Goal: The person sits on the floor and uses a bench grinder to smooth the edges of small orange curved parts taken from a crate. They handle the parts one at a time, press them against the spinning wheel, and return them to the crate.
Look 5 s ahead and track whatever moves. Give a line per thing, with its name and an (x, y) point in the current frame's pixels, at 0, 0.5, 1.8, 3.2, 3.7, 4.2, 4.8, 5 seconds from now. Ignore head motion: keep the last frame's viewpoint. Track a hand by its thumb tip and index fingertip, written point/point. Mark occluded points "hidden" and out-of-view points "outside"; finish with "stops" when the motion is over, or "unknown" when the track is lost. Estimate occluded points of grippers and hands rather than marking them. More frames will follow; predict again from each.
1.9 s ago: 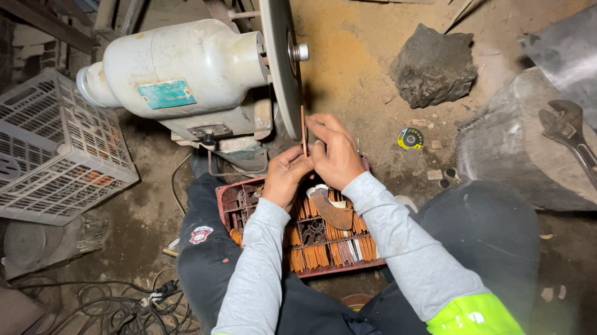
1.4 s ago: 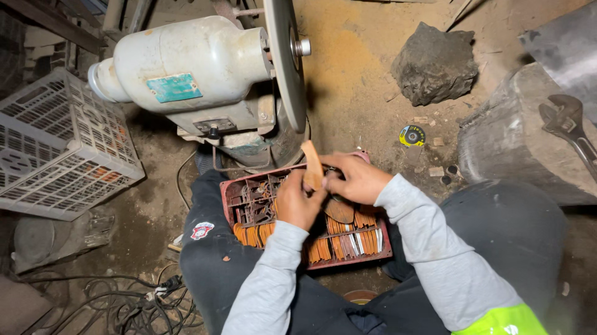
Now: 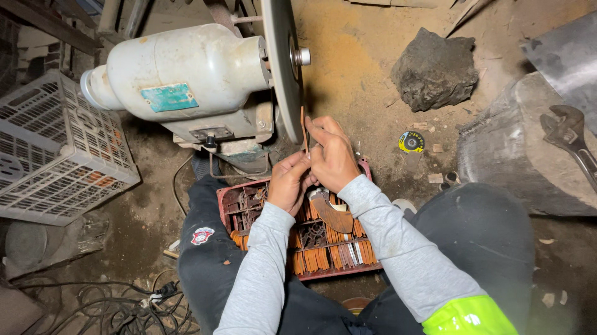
curved orange-brown flat part: (304, 131) (312, 159) (338, 194) (366, 214) stops
curved orange part with a dark back: (334, 216) (334, 216) (334, 216) (333, 182) (304, 134) (304, 144) (306, 136) (306, 128)
left hand: (308, 156)/(317, 158) (318, 180)/(317, 174) (324, 197)/(317, 176) (326, 202)/(316, 182) (313, 160)/(316, 154) (316, 171)/(315, 162) (314, 164)/(318, 156) (312, 153)/(318, 152)
right hand: (320, 147)/(307, 120) (327, 160)/(316, 151) (347, 185)/(342, 176) (338, 179)/(342, 171) (318, 143)/(308, 121) (323, 154)/(308, 135) (322, 144)/(309, 120) (320, 139)/(309, 112)

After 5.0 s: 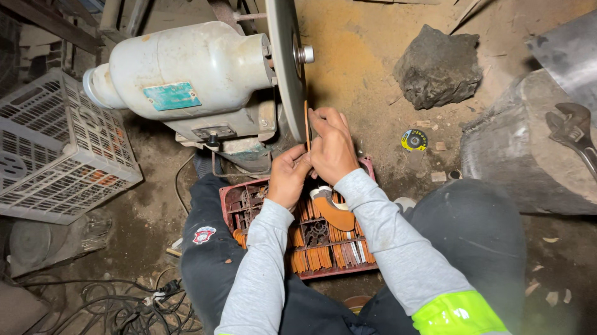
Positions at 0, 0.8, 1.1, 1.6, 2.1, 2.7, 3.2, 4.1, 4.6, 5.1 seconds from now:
curved orange part with a dark back: (307, 128) (313, 155) (303, 131) (314, 173) (326, 188) (308, 142) (303, 135) (303, 139) (307, 150) (308, 174)
left hand: (313, 153)/(319, 152) (317, 181)/(310, 169) (311, 157)/(316, 155) (319, 195)/(312, 184) (328, 209)/(305, 175) (319, 165)/(319, 157) (309, 158)/(320, 159) (309, 163)/(320, 164) (316, 173)/(317, 161) (318, 189)/(304, 169)
right hand: (322, 139)/(310, 112) (331, 155)/(319, 140) (320, 143)/(307, 116) (333, 175)/(317, 164) (344, 184)/(340, 170) (326, 145)/(312, 130) (323, 148)/(308, 127) (317, 149)/(304, 129) (323, 154)/(313, 144) (334, 172)/(323, 170)

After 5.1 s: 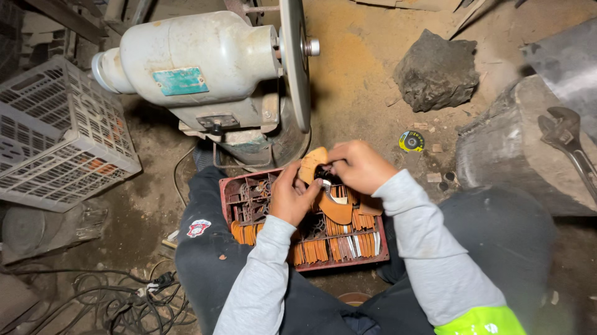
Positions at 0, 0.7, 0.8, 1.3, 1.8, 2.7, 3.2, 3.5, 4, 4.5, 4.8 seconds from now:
curved orange-brown flat part: (369, 205) (369, 205) (369, 205) (369, 205) (369, 205) (369, 205) (369, 205) (369, 205) (369, 205) (357, 203) (354, 202)
curved orange part with a dark back: (312, 164) (335, 179) (334, 179) (339, 180) (372, 193) (367, 193) (389, 182) (391, 176) (369, 191) (369, 179) (362, 177)
left hand: (321, 181)/(308, 161) (337, 198)/(323, 172) (337, 198)/(324, 172) (343, 202)/(329, 177) (329, 197)/(320, 177) (319, 193)/(312, 177) (320, 194)/(313, 179) (325, 195)/(319, 181) (327, 196)/(319, 181) (327, 198)/(320, 184) (317, 191)/(310, 178)
right hand: (338, 163)/(327, 161) (350, 176)/(334, 164) (346, 176)/(332, 164) (349, 185)/(332, 170) (371, 182)/(377, 172) (374, 182)/(375, 176) (400, 169)/(395, 159) (399, 165)/(397, 154) (376, 181)/(377, 170) (360, 190)/(378, 173) (357, 196)/(374, 173)

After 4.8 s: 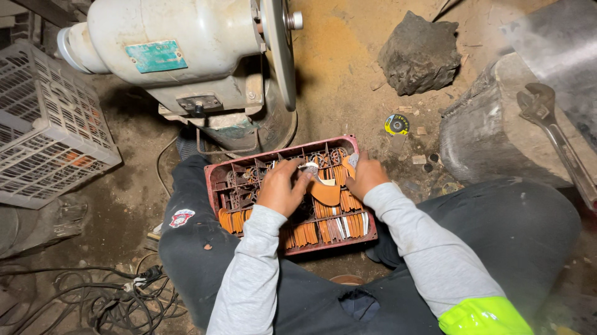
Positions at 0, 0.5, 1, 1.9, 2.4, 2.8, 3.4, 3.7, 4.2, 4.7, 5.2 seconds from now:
curved orange part with a dark back: (354, 161) (338, 166) (357, 172) hidden hidden hidden hidden hidden hidden hidden hidden
curved bright orange flat part: (325, 193) (325, 193) (311, 182) (316, 133) (307, 87) (307, 118) (305, 97) (304, 98) (309, 138) (303, 95) (317, 150)
left hand: (309, 174)/(301, 161) (302, 173)/(294, 160) (292, 170)/(284, 160) (324, 165)/(314, 148) (311, 123)/(315, 116) (316, 153)/(311, 138) (308, 132)/(312, 122) (307, 133)/(312, 124) (311, 169)/(299, 149) (308, 129)/(312, 125) (333, 177)/(318, 170)
right hand: (349, 180)/(365, 157) (349, 179)/(353, 158) (317, 201)/(319, 180) (324, 142)/(319, 116) (320, 107)/(308, 81) (324, 136)/(308, 118) (318, 116)/(308, 84) (315, 117)/(305, 86) (329, 141)/(315, 132) (317, 113)/(305, 84) (328, 168)/(312, 150)

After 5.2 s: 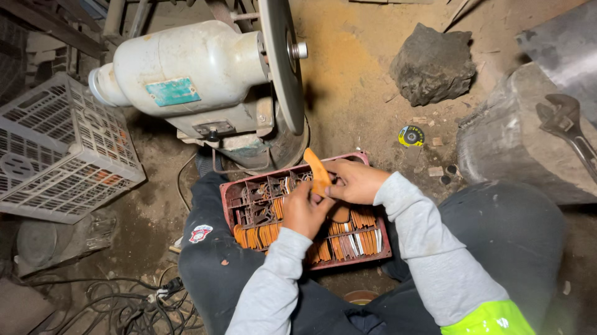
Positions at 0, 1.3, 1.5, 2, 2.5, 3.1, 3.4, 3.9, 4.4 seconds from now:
curved bright orange flat part: (318, 172) (300, 123) (302, 142) (302, 131) (307, 157) (338, 179) (354, 187) stops
curved orange part with a brown back: (340, 213) (340, 213) (340, 213) (340, 213) (340, 213) (340, 213) (340, 213) (340, 213) (336, 195)
left hand: (337, 196)/(321, 189) (307, 149)/(315, 154) (312, 167)/(317, 168) (310, 156)/(318, 155) (309, 175)/(307, 167) (314, 186)/(308, 164) (317, 209)/(323, 187) (315, 211)/(326, 194) (320, 204)/(322, 188)
right hand: (330, 189)/(315, 170) (320, 141)/(305, 118) (326, 150)/(308, 136) (322, 137)/(308, 124) (335, 157)/(316, 152) (351, 172)/(348, 167) (365, 183)/(363, 177) (362, 175)/(368, 169) (357, 165)/(362, 160)

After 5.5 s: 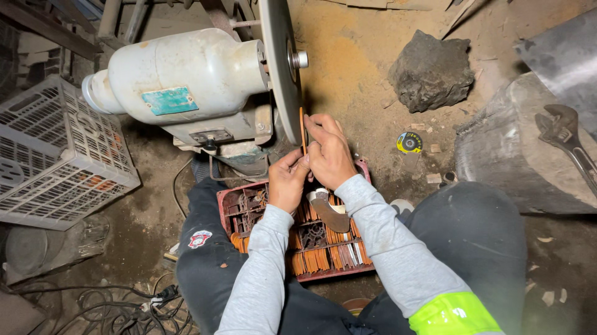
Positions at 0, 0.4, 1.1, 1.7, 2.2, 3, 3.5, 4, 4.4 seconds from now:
curved orange part with a brown back: (302, 131) (314, 163) (305, 138) (305, 148) (305, 133) (303, 136) (307, 163) (320, 185) (314, 162)
left hand: (310, 157)/(313, 151) (313, 187)/(303, 172) (313, 170)/(316, 160) (316, 177)/(316, 166) (311, 160)/(318, 160) (310, 162)/(315, 157) (317, 192)/(317, 183) (325, 208)/(301, 182) (326, 183)/(319, 168)
right hand: (316, 143)/(306, 119) (331, 157)/(319, 149) (317, 152)/(306, 126) (322, 151)/(311, 136) (320, 147)/(308, 124) (320, 146)/(308, 124) (322, 173)/(306, 153) (336, 187)/(329, 170) (333, 147)/(318, 141)

